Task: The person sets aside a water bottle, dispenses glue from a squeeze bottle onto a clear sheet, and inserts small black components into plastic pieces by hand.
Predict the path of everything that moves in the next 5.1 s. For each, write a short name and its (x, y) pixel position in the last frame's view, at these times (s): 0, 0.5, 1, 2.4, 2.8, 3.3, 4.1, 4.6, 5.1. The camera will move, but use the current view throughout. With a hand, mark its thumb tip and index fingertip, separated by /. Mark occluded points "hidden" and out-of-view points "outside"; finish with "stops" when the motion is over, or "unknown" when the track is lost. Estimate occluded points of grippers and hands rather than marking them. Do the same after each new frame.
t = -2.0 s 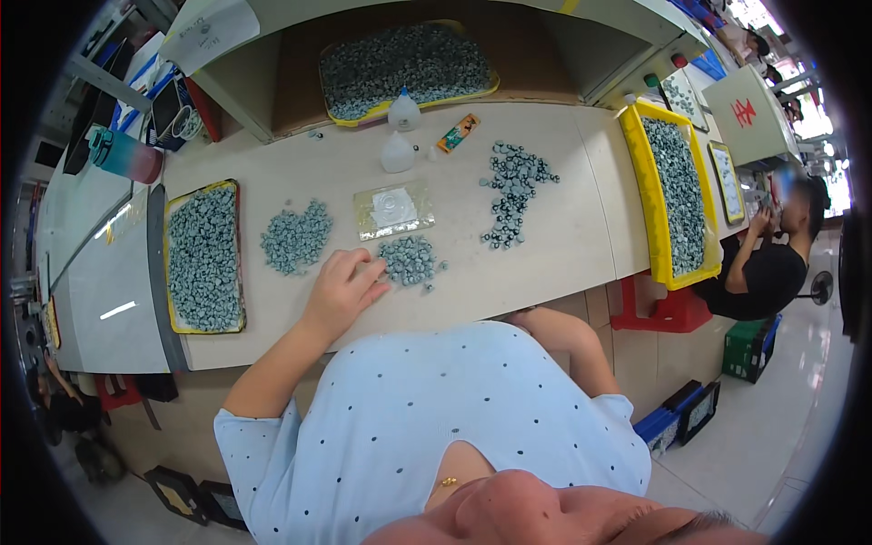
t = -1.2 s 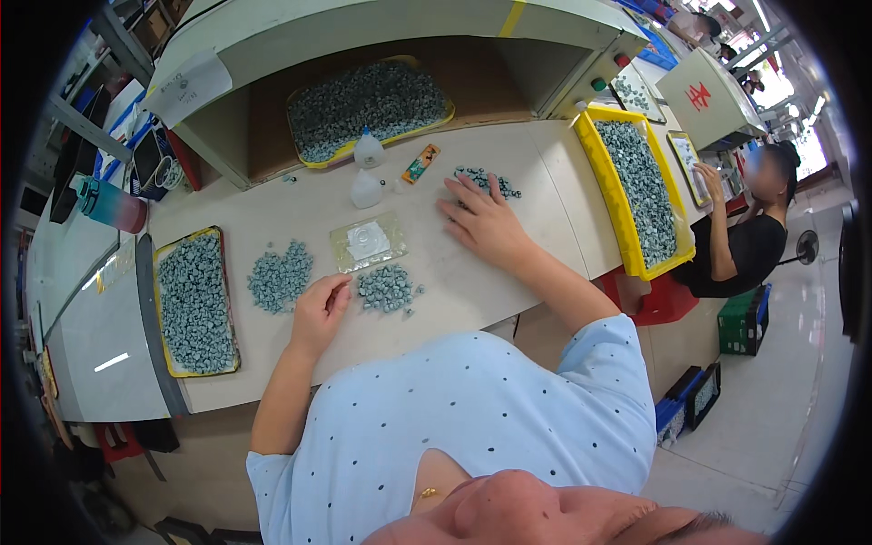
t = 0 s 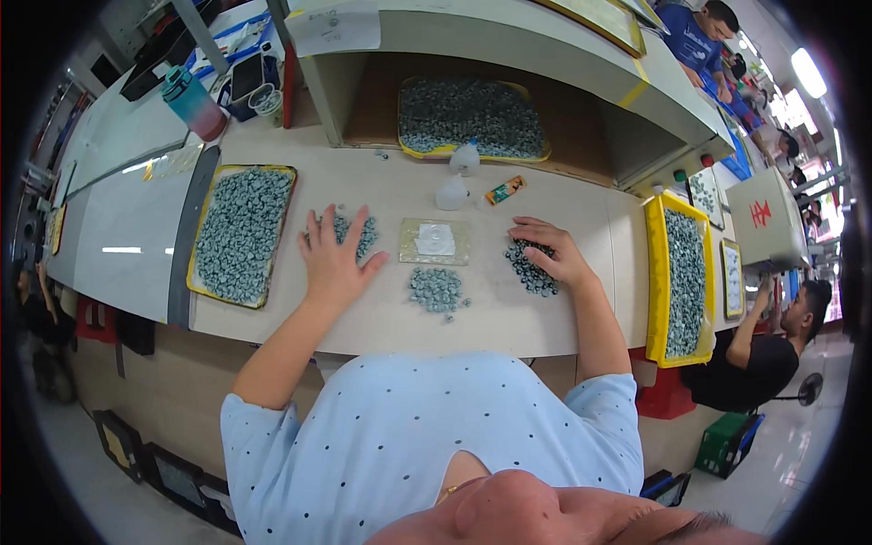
translucent glue squeeze bottle: (454, 195) (454, 195) (454, 195) (454, 195) (454, 195) (454, 195) (441, 170) (434, 186) (426, 184)
clear plastic sheet with white patch: (435, 241) (435, 241) (435, 241) (435, 241) (399, 205) (413, 203) (398, 205) stops
handful of grey-blue plastic pieces: (352, 230) (338, 216) (328, 212) (358, 191) (339, 184) (354, 182) (335, 185) stops
left hand: (382, 254)/(365, 212) (371, 218)/(372, 200) (356, 196)/(348, 201) (363, 166)/(373, 166) (352, 168)/(363, 161) (363, 167)/(375, 163) (343, 164)/(355, 163) (346, 166)/(354, 166) (344, 164)/(349, 174)

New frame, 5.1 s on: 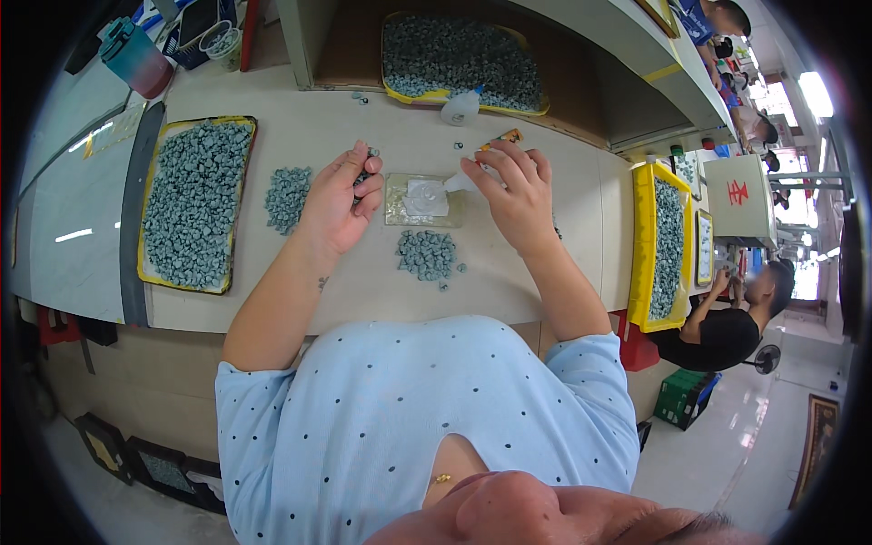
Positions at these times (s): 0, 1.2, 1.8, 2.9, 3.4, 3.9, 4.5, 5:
translucent glue squeeze bottle: (473, 178) (429, 136) stops
handful of grey-blue plastic pieces: (362, 177) (376, 194) (384, 196) (391, 208) (393, 212) (397, 220) (382, 209) (375, 209)
small black component: hidden hidden hidden (474, 199) (461, 198) (443, 209) (436, 191) (431, 190)
left hand: (360, 144)/(367, 159) (377, 155)/(386, 160) (383, 157)/(392, 164) (404, 179)/(413, 180) (406, 183)/(416, 190) (417, 194)/(427, 200) (400, 182)/(407, 193) (392, 183)/(401, 191)
right hand: (489, 180)/(471, 164) (438, 156)/(448, 112) (515, 199)/(513, 189) (486, 203)/(481, 192) (468, 207)/(466, 195) (450, 218)/(448, 209) (452, 212)/(441, 193) (443, 212)/(432, 195)

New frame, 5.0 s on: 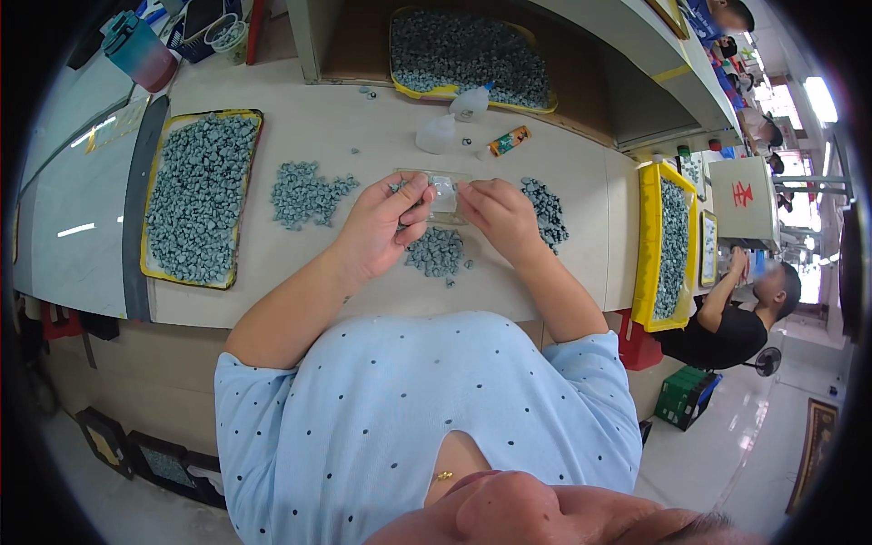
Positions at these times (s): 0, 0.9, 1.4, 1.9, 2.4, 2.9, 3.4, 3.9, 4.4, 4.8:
handful of grey-blue plastic pieces: (399, 203) (419, 216) (416, 213) (420, 210) (444, 212) (462, 211) (460, 212) (460, 209) (454, 201) (460, 200)
small black component: (455, 185) (451, 198) (445, 199) (453, 196) (477, 204) (492, 203) (490, 205) (488, 206) (482, 199) (487, 198)
left hand: (418, 176)/(427, 185) (437, 191)/(440, 206) (437, 194)/(440, 207) (441, 194)/(442, 208) (467, 201)/(466, 215) (484, 206)/(484, 217) (482, 208)/(481, 219) (483, 206)/(479, 216) (477, 199)/(470, 209) (482, 200)/(476, 209)
right hand: (466, 208)/(457, 190) (456, 214)/(459, 194) (447, 210)/(451, 202) (455, 206)/(457, 194) (475, 213)/(482, 205) (492, 210)/(500, 198) (490, 212)/(498, 206) (487, 211)/(496, 209) (478, 209)/(482, 198) (492, 206)/(496, 192)

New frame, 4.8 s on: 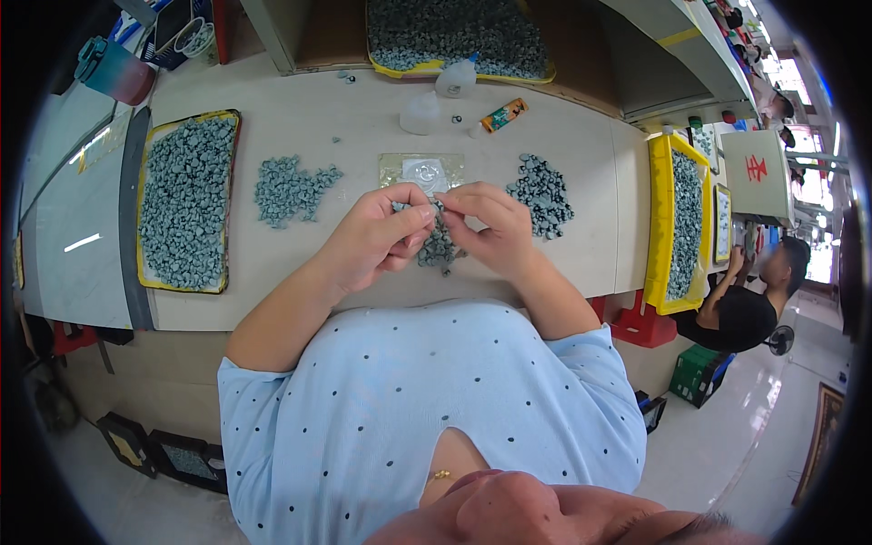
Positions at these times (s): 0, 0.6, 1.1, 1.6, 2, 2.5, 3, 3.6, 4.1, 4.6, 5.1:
handful of grey-blue plastic pieces: (401, 213) (416, 224) (422, 221) (416, 218) (423, 213) (380, 198) (336, 206) (325, 204) (320, 200) (330, 197) (335, 193)
small black component: hidden hidden (525, 166) (504, 158) (464, 204) (412, 193) (364, 214) (351, 213) (346, 208) (354, 204) (358, 201)
left hand: (429, 211)/(422, 222) (444, 225)/(438, 235) (449, 226)/(444, 227) (444, 223)/(439, 225) (448, 209)/(446, 223) (401, 193)/(397, 205) (352, 218)/(345, 222) (339, 215)/(338, 221) (334, 210)/(332, 217) (344, 204)/(340, 211) (350, 199)/(344, 206)
right hand: (451, 211)/(451, 195) (530, 166)/(522, 156) (532, 173)/(528, 160) (519, 169)/(510, 155) (482, 213)/(469, 196) (420, 199)/(418, 187) (369, 223)/(364, 208) (355, 228)/(353, 208) (351, 223)/(348, 205) (362, 202)/(354, 196) (369, 196)/(359, 193)

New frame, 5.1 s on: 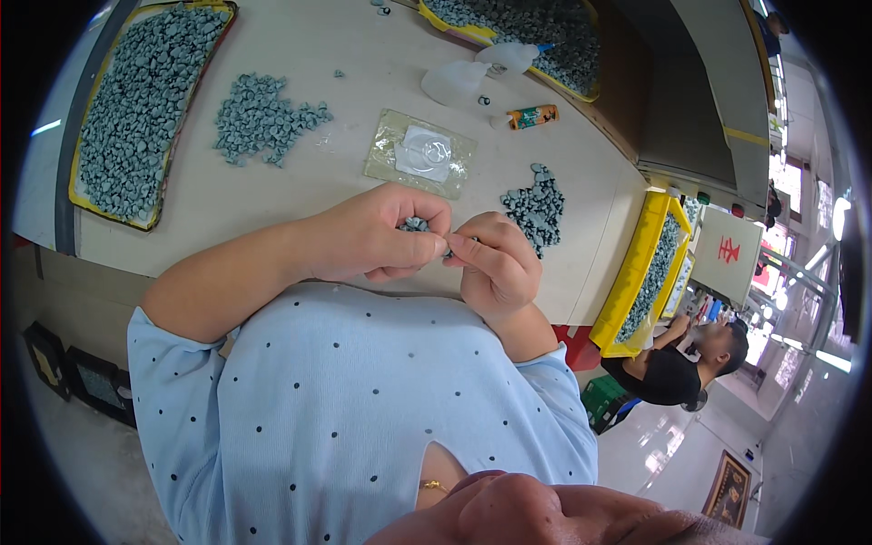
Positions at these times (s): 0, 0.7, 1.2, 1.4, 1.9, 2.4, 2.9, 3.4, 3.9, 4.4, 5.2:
handful of grey-blue plastic pieces: (414, 226) (414, 226) (507, 277) (524, 297) (526, 287) (488, 285) (474, 267) (442, 257) (439, 273) hidden hidden
small black component: hidden (502, 241) (587, 246) (602, 255) (601, 243) (571, 238) (545, 224) (526, 216) (530, 224) (526, 274) (510, 310)
left hand: (443, 251)/(424, 255) (443, 252)/(433, 254) (536, 255)/(546, 263) (561, 269)/(562, 278) (561, 252)/(579, 247) (545, 230)/(559, 226) (539, 226)/(545, 216) (498, 200)/(501, 209) (494, 204)/(487, 247) (506, 237)/(470, 297) (502, 283)/(473, 335)
right hand: (453, 239)/(456, 243) (481, 239)/(505, 230) (588, 250)/(603, 241) (587, 258)/(604, 244) (604, 254)/(611, 241) (571, 259)/(587, 241) (545, 250)/(556, 235) (530, 258)/(542, 229) (531, 243)/(554, 236) (512, 288)/(548, 288) (496, 314)/(529, 326)

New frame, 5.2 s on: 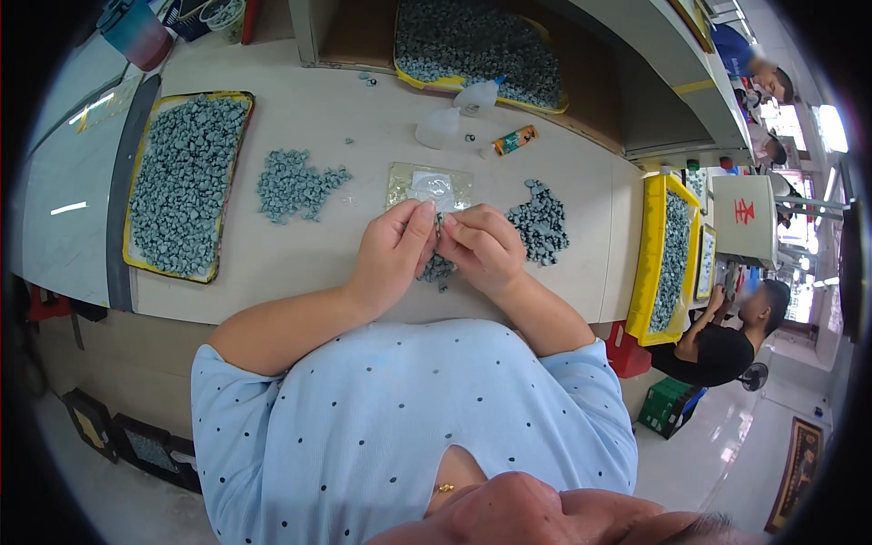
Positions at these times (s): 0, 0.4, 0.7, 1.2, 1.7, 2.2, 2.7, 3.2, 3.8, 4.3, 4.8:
handful of grey-blue plastic pieces: hidden hidden hidden hidden hidden hidden (404, 225) (417, 227) (435, 247) hidden hidden
small black component: hidden hidden (537, 216) (516, 208) (467, 218) (469, 221) (452, 193) (476, 191) (476, 209) (471, 222) (469, 231)
left hand: (428, 204)/(427, 240) (457, 217)/(446, 252) (476, 239)/(461, 263) (459, 215)/(459, 235) (455, 207)/(462, 227) (443, 205)/(449, 229) (416, 198)/(434, 198) (432, 189)/(448, 205) (454, 204)/(456, 238) (460, 211)/(453, 246) (462, 226)/(454, 258)
right hand: (438, 229)/(451, 226) (488, 225)/(494, 213) (539, 224)/(537, 208) (517, 220)/(519, 202) (477, 231)/(473, 210) (478, 230)/(480, 223) (469, 220)/(459, 198) (483, 200)/(481, 192) (479, 219)/(482, 209) (477, 231)/(484, 222) (470, 236)/(479, 237)

